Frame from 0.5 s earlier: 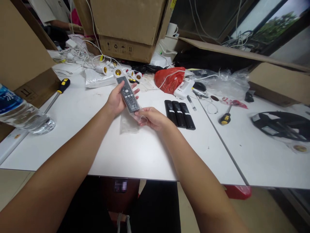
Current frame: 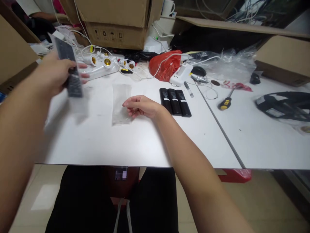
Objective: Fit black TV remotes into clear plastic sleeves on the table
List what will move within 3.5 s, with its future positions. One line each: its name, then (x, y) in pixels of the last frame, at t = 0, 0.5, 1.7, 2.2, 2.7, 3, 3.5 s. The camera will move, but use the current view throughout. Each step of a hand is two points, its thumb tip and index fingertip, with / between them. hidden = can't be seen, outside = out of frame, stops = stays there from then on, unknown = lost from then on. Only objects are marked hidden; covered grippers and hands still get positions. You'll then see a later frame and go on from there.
black TV remote: (94, 87) (78, 91) (72, 98) stops
right hand: (125, 106)/(125, 106) (126, 96)/(126, 103) (151, 96)/(156, 92) (151, 96)/(155, 91) (161, 98)/(167, 91) (164, 98)/(169, 92) (162, 104)/(168, 91)

